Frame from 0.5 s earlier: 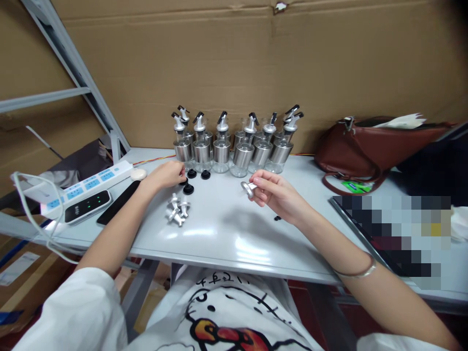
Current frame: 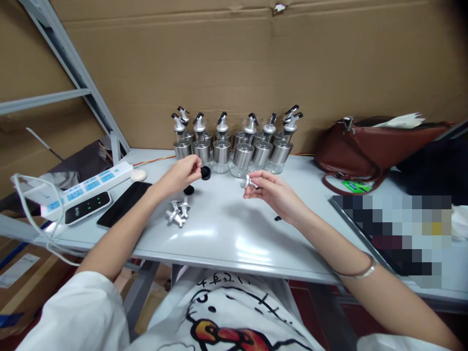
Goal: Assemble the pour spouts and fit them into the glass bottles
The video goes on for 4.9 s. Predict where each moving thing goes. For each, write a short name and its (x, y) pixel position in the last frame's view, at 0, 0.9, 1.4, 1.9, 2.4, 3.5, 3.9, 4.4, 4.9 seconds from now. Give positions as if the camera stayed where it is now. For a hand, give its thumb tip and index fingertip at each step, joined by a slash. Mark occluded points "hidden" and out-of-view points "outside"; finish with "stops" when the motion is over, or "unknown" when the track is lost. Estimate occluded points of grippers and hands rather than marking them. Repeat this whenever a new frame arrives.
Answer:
silver pour spout: (249, 181) (243, 194) (240, 197) (240, 199) (240, 199) (238, 196) hidden hidden hidden
black round stopper: (205, 173) (232, 195) (230, 196) (231, 197) (231, 198) (232, 200) (234, 190) (237, 193) (236, 197)
left hand: (197, 173)/(196, 172) (218, 195)/(221, 196) (217, 195)/(221, 197) (219, 199)/(221, 199) (219, 199)/(221, 199) (227, 205)/(235, 190) (233, 193)/(234, 184) (235, 197)/(237, 189) (235, 202)/(237, 190)
right hand: (250, 180)/(249, 180) (247, 192)/(249, 192) (245, 197)/(249, 195) (246, 200)/(248, 197) (246, 201)/(246, 198) (240, 194)/(238, 191) (240, 189)/(236, 185) (238, 196)/(240, 190) (237, 201)/(242, 193)

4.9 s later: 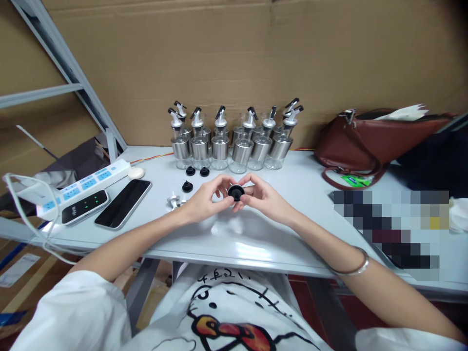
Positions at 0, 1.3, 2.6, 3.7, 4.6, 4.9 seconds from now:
silver pour spout: hidden hidden (234, 182) (244, 207) (242, 205) (242, 204)
black round stopper: (236, 193) (233, 204) (235, 190) (243, 220) (242, 214) (242, 213)
black flip lever: hidden hidden (256, 191) (259, 188) (242, 193) (241, 193)
left hand: (235, 198)/(236, 187) (232, 212)/(223, 193) (237, 197)/(239, 182) (249, 229)/(245, 216) (246, 223)/(244, 208) (246, 221)/(245, 206)
right hand: (237, 197)/(241, 189) (238, 213)/(234, 200) (239, 195)/(241, 185) (269, 190)/(264, 195) (248, 197)/(251, 198) (244, 201)/(252, 197)

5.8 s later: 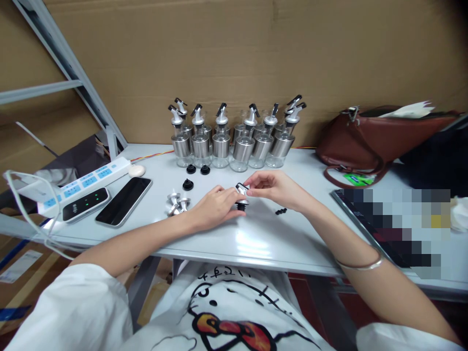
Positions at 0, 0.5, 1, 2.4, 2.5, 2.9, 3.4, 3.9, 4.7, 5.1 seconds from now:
left hand: (246, 214)/(244, 200) (244, 208)/(244, 193) (245, 209)/(243, 193) (246, 216)/(244, 200) (246, 218)/(244, 202) (244, 218)/(242, 201) (243, 217)/(241, 201) (247, 215)/(235, 196) (239, 208)/(228, 202) (238, 204)/(237, 191)
right hand: (244, 194)/(244, 188) (246, 192)/(249, 185) (247, 190)/(250, 184) (253, 188)/(254, 188) (254, 191)/(249, 190) (255, 193)/(241, 193) (250, 194)/(238, 193) (243, 191)/(231, 197) (244, 200)/(233, 178) (241, 190)/(233, 177)

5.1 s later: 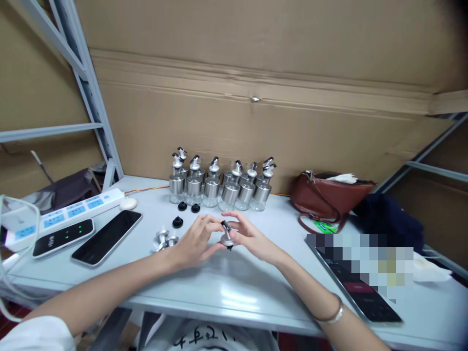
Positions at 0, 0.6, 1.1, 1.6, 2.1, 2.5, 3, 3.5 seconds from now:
silver pour spout: (227, 237) (228, 245) (228, 245) (213, 215) (217, 195) (224, 205) (224, 208) (228, 216)
black round stopper: (229, 247) hidden hidden (213, 223) (222, 202) (226, 214) (225, 216) hidden
black flip lever: (225, 226) (222, 234) (216, 219) (209, 204) (208, 185) (219, 192) (224, 197) (230, 202)
glass bottle with steel sleeve: hidden hidden (249, 164) (260, 158) (222, 244) (219, 246) (219, 248) (221, 251)
left hand: (225, 245)/(225, 233) (226, 249)/(235, 240) (226, 251)/(232, 240) (213, 224)/(216, 220) (239, 248)/(223, 183) (237, 239)/(235, 203) (234, 235)/(230, 207) (240, 268)/(230, 208)
right hand: (228, 232)/(222, 219) (251, 160)/(248, 158) (251, 156)/(253, 154) (268, 130)/(298, 97) (225, 222)/(245, 190) (227, 228)/(233, 202) (226, 231)/(231, 207) (227, 233)/(231, 215)

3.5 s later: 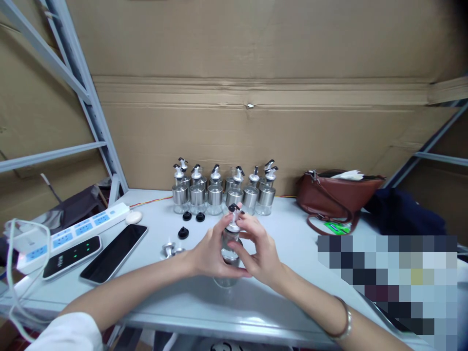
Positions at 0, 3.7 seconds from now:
silver pour spout: (233, 223) (255, 170)
black flip lever: (235, 209) (256, 163)

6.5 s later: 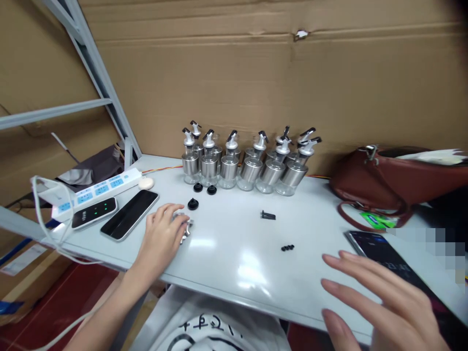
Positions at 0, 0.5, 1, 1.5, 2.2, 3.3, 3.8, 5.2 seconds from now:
silver pour spout: (187, 226) (239, 233) (236, 253) (242, 239) (241, 238) (251, 250) (252, 250) (253, 242)
small black spout cap: hidden hidden hidden hidden (284, 247) (268, 241) (269, 242) (264, 233)
left hand: (183, 224)/(188, 220) (229, 228)/(229, 219) (234, 242)/(233, 246) (237, 253)/(243, 247) (236, 253)/(239, 234) (245, 262)/(254, 245) (246, 266)/(254, 246) (193, 214)/(194, 193)
right hand: (325, 300)/(311, 287) (270, 260)/(265, 241) (242, 257)/(237, 253) (263, 239)/(260, 236) (283, 246)/(280, 241) (270, 247)/(268, 242) (270, 250)/(272, 244) (252, 252)/(267, 231)

